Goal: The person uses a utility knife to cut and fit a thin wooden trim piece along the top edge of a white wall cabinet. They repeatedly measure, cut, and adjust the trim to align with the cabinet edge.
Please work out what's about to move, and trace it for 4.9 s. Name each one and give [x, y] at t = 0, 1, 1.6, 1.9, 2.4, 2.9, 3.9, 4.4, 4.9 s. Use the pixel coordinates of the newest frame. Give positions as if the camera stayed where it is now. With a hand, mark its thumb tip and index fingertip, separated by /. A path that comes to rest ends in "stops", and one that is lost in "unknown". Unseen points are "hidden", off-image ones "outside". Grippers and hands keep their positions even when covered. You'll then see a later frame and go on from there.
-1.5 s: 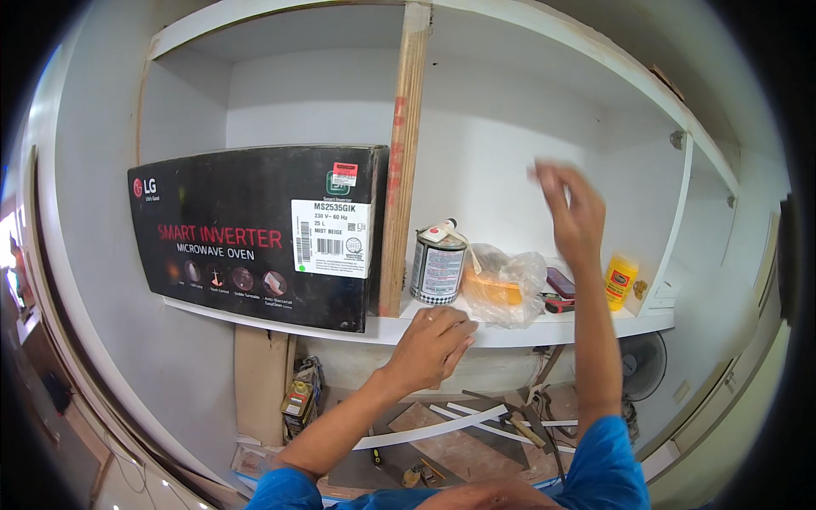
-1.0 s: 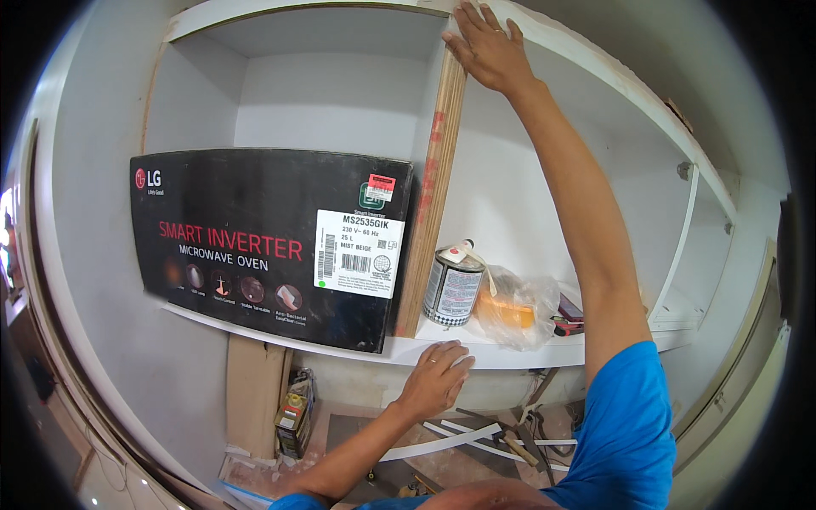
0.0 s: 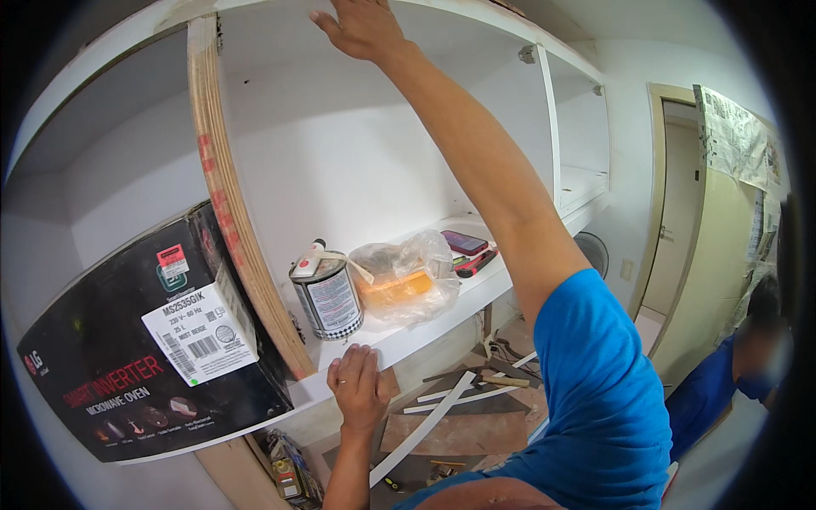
left hand: [373, 371]/[374, 354] [377, 373]/[375, 353] [381, 373]/[379, 353] [382, 374]/[379, 353] [385, 371]/[384, 354] [389, 375]/[386, 358] [387, 382]/[381, 362] [387, 382]/[381, 364] [371, 374]/[374, 358]
right hand: [317, 16]/outside [372, 21]/outside [249, 30]/outside [171, 30]/outside [167, 31]/outside [167, 31]/[166, 5] unknown

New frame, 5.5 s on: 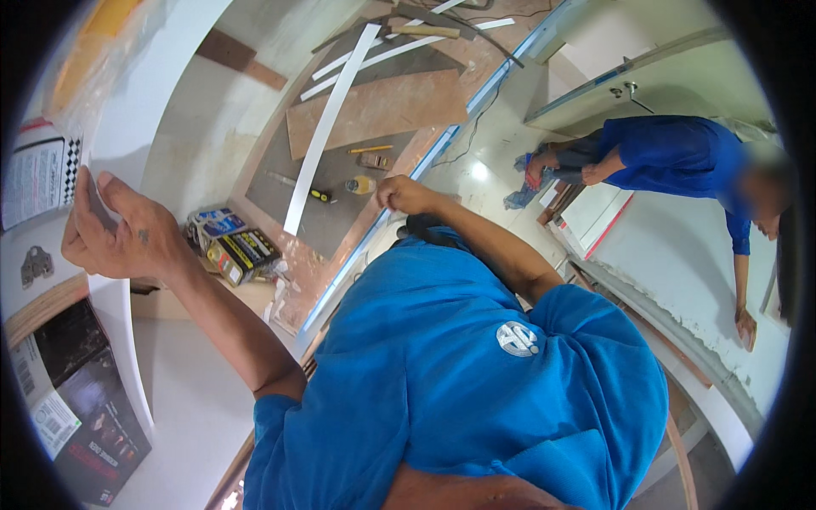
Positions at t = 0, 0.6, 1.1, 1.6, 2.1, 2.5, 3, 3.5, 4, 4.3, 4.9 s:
left hand: [104, 185]/[85, 178] [92, 171]/[87, 170] [101, 166]/[95, 160] [100, 164]/[93, 157] [116, 143]/[86, 153] [116, 147]/[104, 148] [105, 154]/[100, 156] [103, 169]/[95, 169] [101, 164]/[95, 164] [102, 156]/[97, 156] [100, 162]/[94, 158]
right hand: [389, 206]/[390, 210] [427, 209]/[432, 199] [463, 207]/[465, 199] [501, 199]/[502, 199] [491, 196]/[491, 195] [487, 222]/[492, 221] [490, 212]/[492, 211] [482, 218]/[486, 218] [489, 207]/[493, 206] [496, 238]/[498, 239] [489, 236]/[492, 237]

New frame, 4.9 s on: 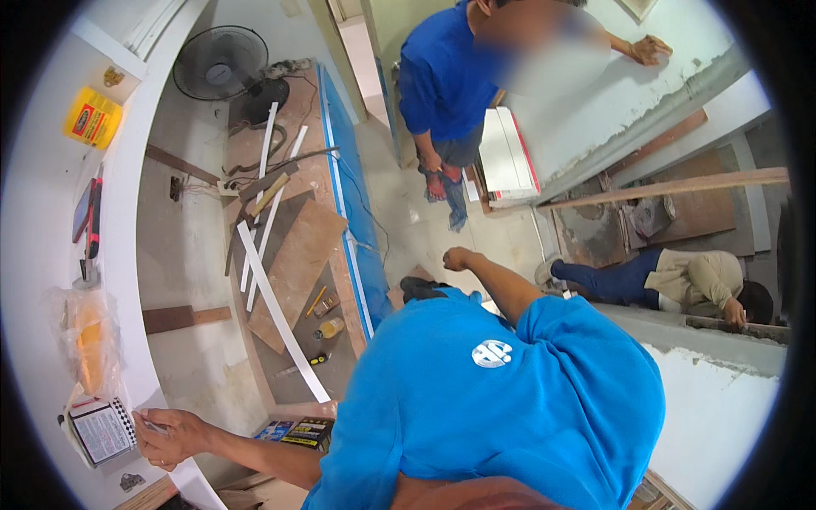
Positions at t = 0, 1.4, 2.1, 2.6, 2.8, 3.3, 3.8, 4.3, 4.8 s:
left hand: [140, 410]/[135, 409] [140, 136]/[135, 110] [137, 136]/[141, 103] [129, 151]/[140, 118] [126, 142]/[138, 114] [152, 115]/[126, 102] [133, 117]/[127, 113] [127, 122]/[121, 119] unknown
right hand: [444, 269]/[449, 266] [434, 255]/[433, 251] [468, 276]/[473, 274] [465, 266]/[470, 266] [464, 257]/[469, 259] [490, 311]/[488, 311] [480, 331]/[483, 332] [489, 307]/[489, 304] [519, 285]/[517, 287]

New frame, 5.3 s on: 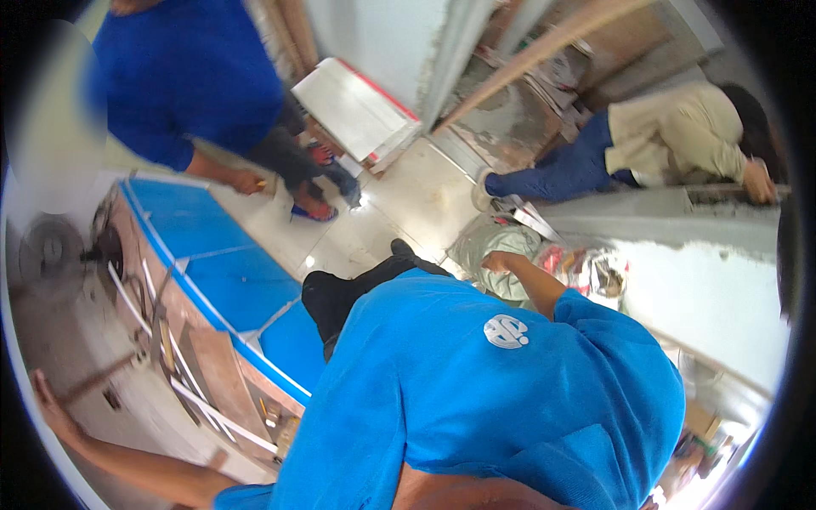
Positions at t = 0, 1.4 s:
left hand: [55, 358]/[45, 344] [588, 198]/[629, 189]
right hand: [477, 265]/[480, 265] outside

